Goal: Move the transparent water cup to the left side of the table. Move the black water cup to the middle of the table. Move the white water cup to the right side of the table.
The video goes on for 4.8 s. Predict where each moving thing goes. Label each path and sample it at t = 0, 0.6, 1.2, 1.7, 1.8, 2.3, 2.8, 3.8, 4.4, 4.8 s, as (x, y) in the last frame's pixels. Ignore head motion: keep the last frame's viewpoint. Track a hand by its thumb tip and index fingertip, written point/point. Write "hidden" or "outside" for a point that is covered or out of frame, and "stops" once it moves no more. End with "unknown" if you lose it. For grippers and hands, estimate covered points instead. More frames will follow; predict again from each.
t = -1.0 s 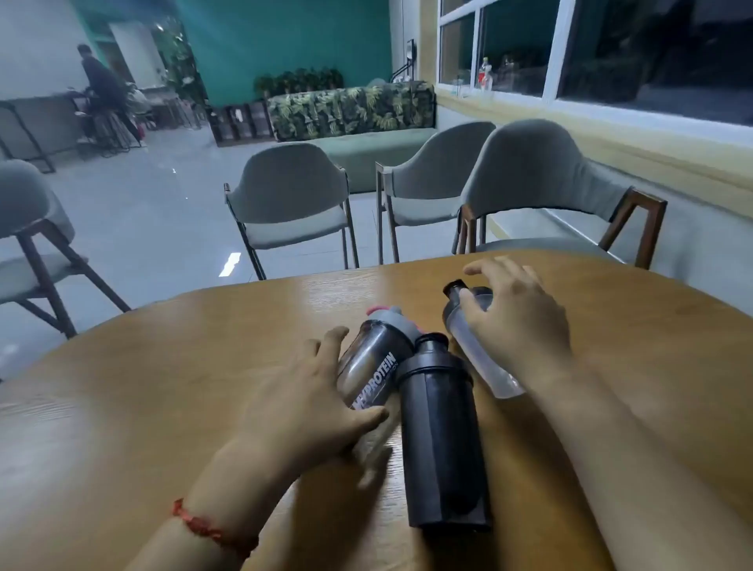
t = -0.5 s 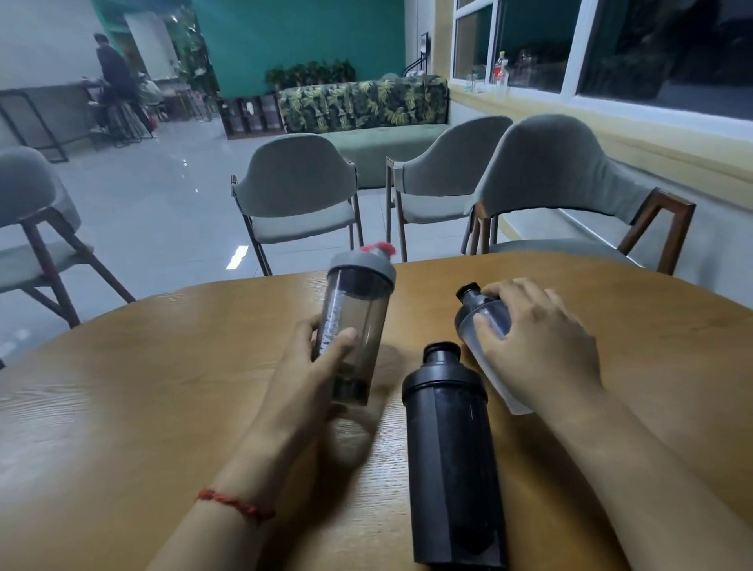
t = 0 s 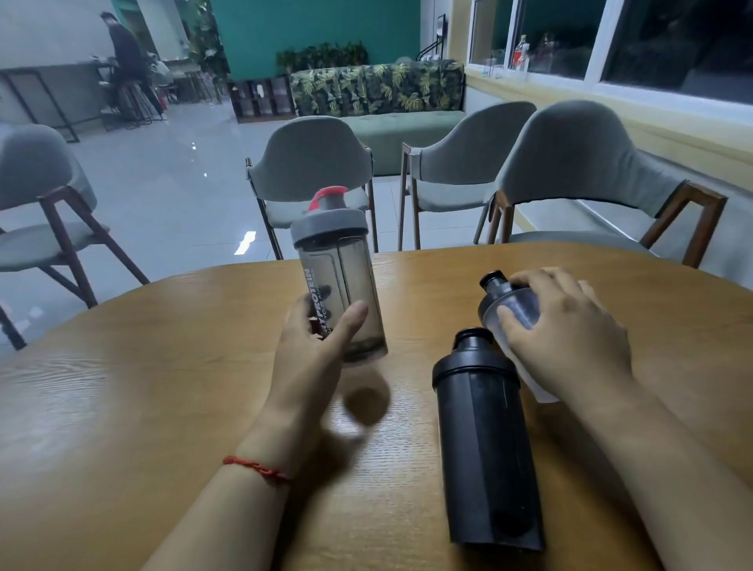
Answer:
transparent shaker cup with grey and pink lid: (340, 280) (341, 280) (341, 280) (341, 280) (341, 280) (341, 280) (341, 280) (152, 245) (133, 245) (137, 243)
black shaker cup: (486, 443) (486, 443) (485, 441) (468, 406) (456, 377) (432, 323) (424, 345) stops
white shaker cup with black lid: (515, 336) (530, 338) (541, 288) (536, 288) (534, 287) (530, 286) (480, 281) stops
left hand: (361, 304)/(340, 286) (360, 320)/(310, 283) (506, 389)/(441, 343) (489, 375)/(457, 342) (468, 356)/(439, 318) (457, 353)/(407, 286) (273, 312)/(275, 305) (65, 342)/(73, 361) (76, 339)/(81, 357) (86, 341)/(92, 357)
right hand: (508, 311)/(516, 283) (498, 319)/(539, 278) (517, 294)/(569, 239) (515, 300)/(573, 241) (514, 301)/(574, 245) (508, 306)/(548, 265) (521, 271)/(555, 203) (114, 228)/(146, 170) (97, 237)/(116, 204) (65, 217)/(91, 146)

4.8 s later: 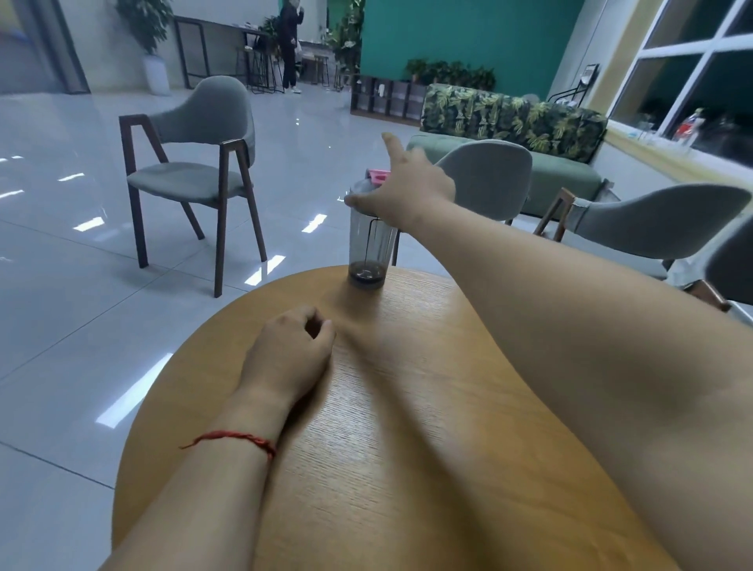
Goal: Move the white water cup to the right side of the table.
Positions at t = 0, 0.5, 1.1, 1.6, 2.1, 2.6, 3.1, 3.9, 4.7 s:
black shaker cup: (742, 473) (742, 473) (729, 443) (556, 298) (434, 247) (423, 246) stops
white shaker cup with black lid: outside outside outside outside outside outside outside outside (659, 332)
left hand: (327, 319)/(325, 336) (416, 384)/(403, 395) (395, 363)/(392, 369) (377, 344)/(369, 359) (343, 320)/(340, 336) (348, 320)/(344, 337) (349, 320)/(348, 337) (452, 382)/(445, 393) (387, 345)/(382, 361)
right hand: (347, 193)/(385, 130) (651, 253)/(648, 231) (733, 452)/outside (557, 293)/(581, 232) (421, 235)/(441, 191) (407, 234)/(428, 195) (405, 234)/(440, 176) outside (615, 322)/(647, 254)

